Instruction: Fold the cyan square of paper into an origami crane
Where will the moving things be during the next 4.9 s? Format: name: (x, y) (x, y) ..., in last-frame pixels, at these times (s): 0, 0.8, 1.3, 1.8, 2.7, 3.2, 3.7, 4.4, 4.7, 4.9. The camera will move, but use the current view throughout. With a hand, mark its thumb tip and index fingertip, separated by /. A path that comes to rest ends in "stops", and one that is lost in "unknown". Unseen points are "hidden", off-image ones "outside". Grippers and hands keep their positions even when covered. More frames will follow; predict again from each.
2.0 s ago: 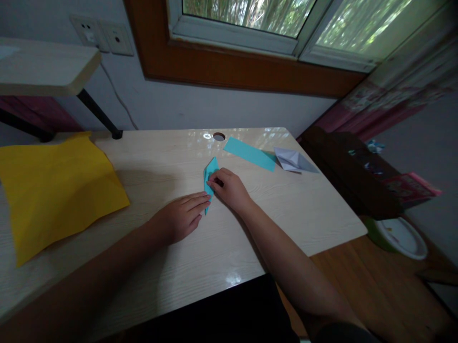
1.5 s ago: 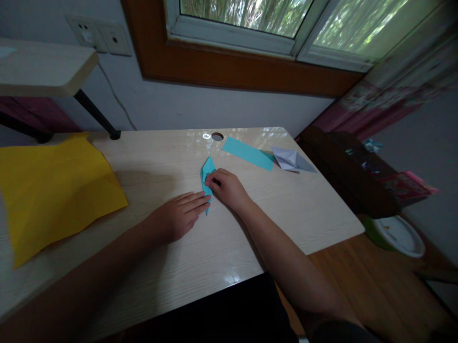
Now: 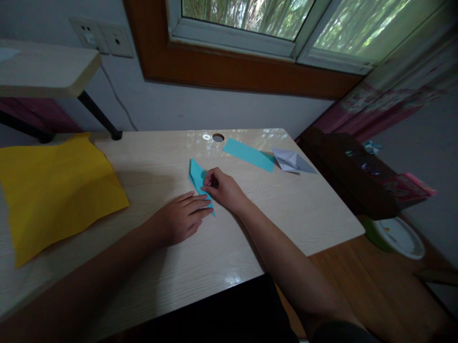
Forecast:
cyan origami paper: (200, 186) (200, 186) (200, 186) (200, 187) (194, 189) (191, 193) (188, 196) (187, 195) stops
left hand: (200, 221)/(214, 212) (198, 214)/(210, 206) (190, 203)/(203, 192) (187, 197)/(196, 183) (190, 198)/(190, 193) (192, 203)/(194, 197) (189, 200)/(187, 197) (189, 200)/(185, 195) (192, 200)/(191, 199) (191, 199)/(189, 199)
right hand: (205, 188)/(207, 181) (202, 183)/(204, 181) (202, 183)/(204, 180) (202, 184)/(204, 181) (203, 202)/(202, 189) (201, 207)/(199, 194) (202, 211)/(202, 207) (202, 205)/(198, 203) (202, 204)/(198, 203) (203, 197)/(200, 201)

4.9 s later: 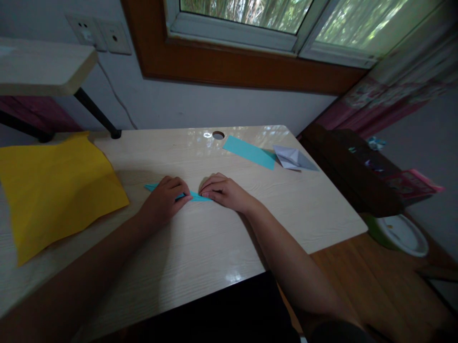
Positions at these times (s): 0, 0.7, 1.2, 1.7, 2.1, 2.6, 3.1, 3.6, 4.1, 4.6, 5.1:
cyan origami paper: (184, 194) (183, 195) (185, 193) (185, 191) (187, 191) (189, 190) (188, 189) (190, 188) (188, 189) (187, 187) (187, 183)
left hand: (191, 197)/(189, 197) (190, 197)/(188, 197) (187, 194)/(191, 191) (186, 196)/(194, 188) (184, 196)/(190, 190) (186, 195)/(188, 191) (182, 192)/(187, 190) (185, 192)/(188, 187) (181, 192)/(185, 188) (178, 190)/(182, 185) (171, 185)/(176, 179)
right hand: (203, 196)/(200, 199) (201, 199)/(203, 197) (200, 200)/(199, 195) (202, 193)/(199, 190) (199, 194)/(197, 192) (196, 195)/(195, 189) (195, 195)/(195, 191) (197, 189)/(198, 189) (195, 191)/(195, 190) (198, 188)/(201, 190) (202, 185)/(203, 186)

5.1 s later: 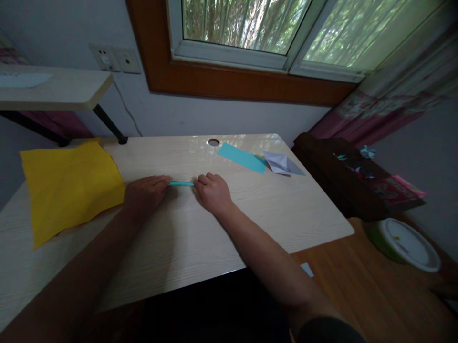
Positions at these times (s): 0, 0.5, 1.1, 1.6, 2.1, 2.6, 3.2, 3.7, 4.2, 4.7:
cyan origami paper: (182, 184) (181, 178) (186, 185) (183, 188) (183, 185) (183, 185) (185, 178) (182, 178) (186, 167) (190, 177)
left hand: (167, 185)/(173, 180) (154, 179)/(156, 178) (182, 194)/(186, 180) (172, 190)/(176, 185) (167, 188)/(171, 182) (169, 188)/(175, 182) (160, 179)/(164, 178) (154, 174)/(158, 177) (182, 170)/(183, 166) (186, 173)/(175, 155)
right hand: (195, 186)/(197, 187) (204, 183)/(205, 183) (195, 187)/(197, 188) (193, 189)/(196, 189) (199, 187)/(200, 188) (195, 187)/(198, 187) (205, 182)/(209, 182) (205, 184)/(204, 185) (204, 182)/(207, 191) (196, 185)/(195, 174)

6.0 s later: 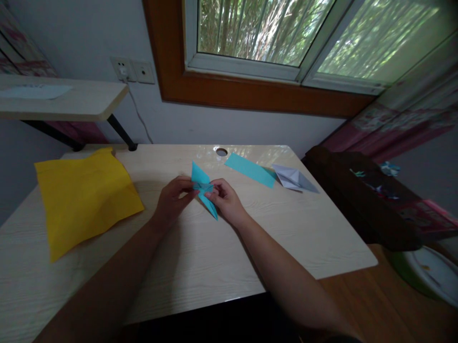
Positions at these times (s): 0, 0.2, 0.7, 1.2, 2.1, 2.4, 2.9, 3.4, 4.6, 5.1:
left hand: (199, 193)/(197, 187) (198, 192)/(198, 189) (197, 191)/(196, 188) (201, 193)/(199, 187) (195, 186)/(199, 186) (200, 192)/(201, 185) (200, 192)/(197, 188) (198, 190)/(197, 187) (196, 192)/(198, 189) (197, 186)/(193, 174)

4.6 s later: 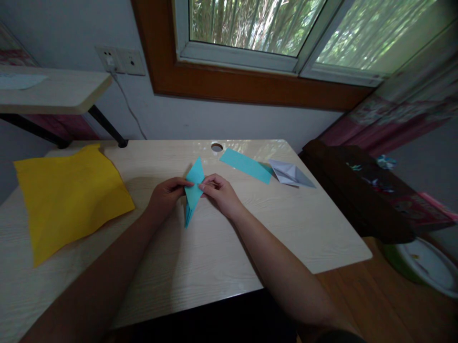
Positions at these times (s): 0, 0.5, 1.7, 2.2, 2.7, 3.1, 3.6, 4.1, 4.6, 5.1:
left hand: (189, 189)/(192, 186) (190, 183)/(186, 170) (196, 187)/(191, 193) (196, 188)/(191, 192) (196, 189)/(191, 193) (194, 186)/(190, 190) (194, 186)/(189, 188) (189, 187)/(190, 181) (190, 192)/(192, 182) (191, 194)/(193, 187)
right hand: (200, 186)/(204, 185) (198, 189)/(208, 180) (196, 188)/(202, 194) (197, 187)/(204, 195) (198, 186)/(203, 193) (199, 184)/(202, 191) (199, 184)/(200, 184) (198, 189)/(196, 180) (204, 192)/(200, 182) (203, 192)/(200, 186)

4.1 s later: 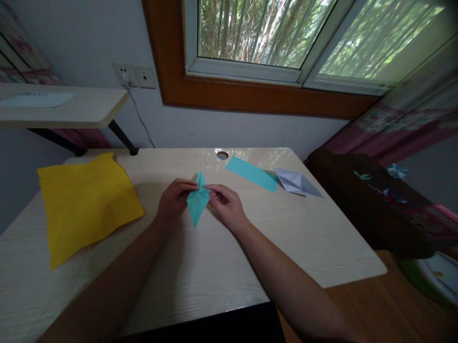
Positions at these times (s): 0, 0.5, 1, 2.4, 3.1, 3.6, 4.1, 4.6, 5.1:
cyan origami paper: (199, 197) (205, 195) (204, 189) (204, 183) (205, 188) (207, 190) (209, 201) (210, 202) (206, 195)
left hand: (197, 195)/(198, 189) (198, 200)/(200, 190) (198, 202)/(201, 195) (201, 198)/(199, 199) (203, 197)/(196, 187) (202, 195)/(199, 195) (206, 201)/(204, 204) (208, 205)/(210, 201) (203, 196)/(207, 188)
right hand: (206, 198)/(204, 188) (211, 200)/(208, 191) (211, 201)/(207, 194) (208, 197)/(207, 197) (208, 192)/(215, 190) (205, 196)/(208, 196) (208, 193)/(213, 201) (211, 187)/(216, 199) (212, 188)/(212, 193)

